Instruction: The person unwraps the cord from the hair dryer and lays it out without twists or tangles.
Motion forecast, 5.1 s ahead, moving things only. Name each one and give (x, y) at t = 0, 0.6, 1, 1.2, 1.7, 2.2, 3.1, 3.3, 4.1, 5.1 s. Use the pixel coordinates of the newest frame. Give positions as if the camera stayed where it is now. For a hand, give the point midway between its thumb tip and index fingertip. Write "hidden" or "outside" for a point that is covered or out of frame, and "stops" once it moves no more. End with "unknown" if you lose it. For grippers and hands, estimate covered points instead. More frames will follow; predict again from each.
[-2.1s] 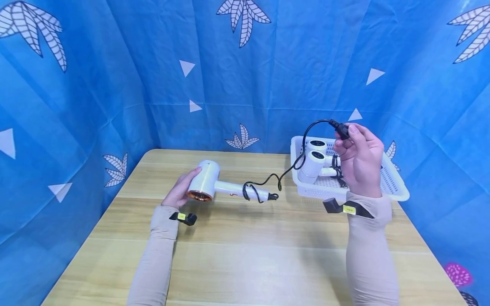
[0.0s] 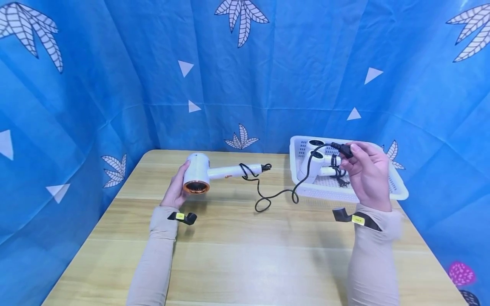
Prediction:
white hair dryer with orange ring and black cord: (211, 174) (213, 177) (213, 180) (213, 182) (214, 184) (216, 187) (214, 184) (214, 181) (214, 176) (212, 173)
left hand: (187, 165) (190, 166) (191, 167) (192, 168) (194, 170) (196, 172) (193, 172) (192, 171) (191, 166) (189, 162)
right hand: (349, 145) (343, 139) (342, 132) (340, 128) (344, 117) (350, 110) (382, 114) (386, 119) (379, 134) (347, 138)

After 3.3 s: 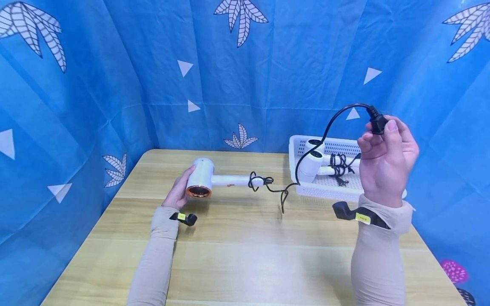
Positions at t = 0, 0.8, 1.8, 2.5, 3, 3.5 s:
white hair dryer with orange ring and black cord: (214, 180) (214, 175) (212, 173) (210, 177) (204, 183) (202, 185)
right hand: (384, 119) (376, 134) (345, 137) (346, 131) (349, 120) (365, 108)

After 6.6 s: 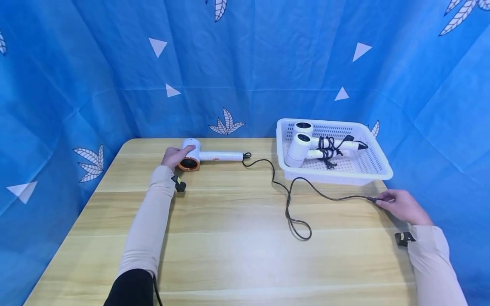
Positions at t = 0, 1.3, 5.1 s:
left hand: (187, 151) (190, 146) (296, 150)
right hand: (375, 202) (376, 192) unknown

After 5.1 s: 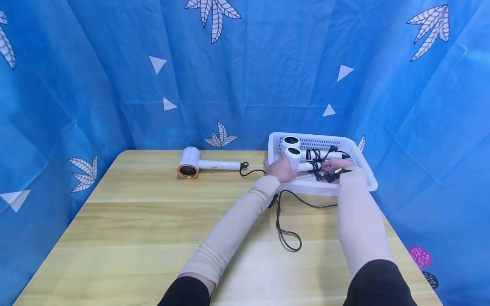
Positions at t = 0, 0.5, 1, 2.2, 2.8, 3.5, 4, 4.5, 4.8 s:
white hair dryer with black cord: (296, 164) (296, 165) (299, 169) (299, 163) (295, 157) (281, 152) (267, 153) (244, 157) (230, 161)
left hand: (287, 161) (286, 162) (287, 165) (289, 155) (282, 147) (267, 145) (252, 148) (228, 151) (214, 153)

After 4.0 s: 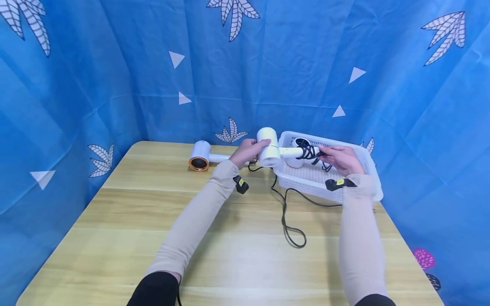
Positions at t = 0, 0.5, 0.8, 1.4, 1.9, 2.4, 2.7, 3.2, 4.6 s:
white hair dryer with black cord: (277, 150) (255, 153) (242, 156) (225, 165) (221, 165) (217, 163) (215, 162) (215, 162) (219, 169)
left hand: (264, 144) (241, 146) (227, 147) (212, 158) (208, 158) (204, 156) (202, 154) (202, 154) (206, 158)
right hand: (318, 148) (297, 150) (284, 154) (268, 162) (263, 162) (262, 165) (259, 170) (258, 175) (270, 168)

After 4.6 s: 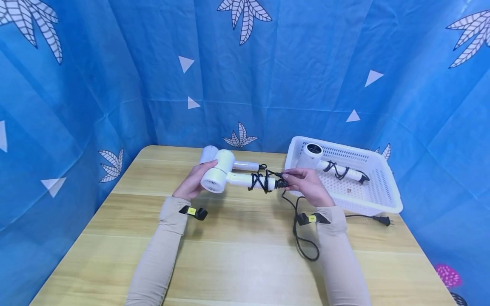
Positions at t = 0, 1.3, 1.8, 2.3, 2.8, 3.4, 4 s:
right hand: (281, 175) (282, 170) (280, 174) (278, 180) (275, 189) (276, 200) (282, 201)

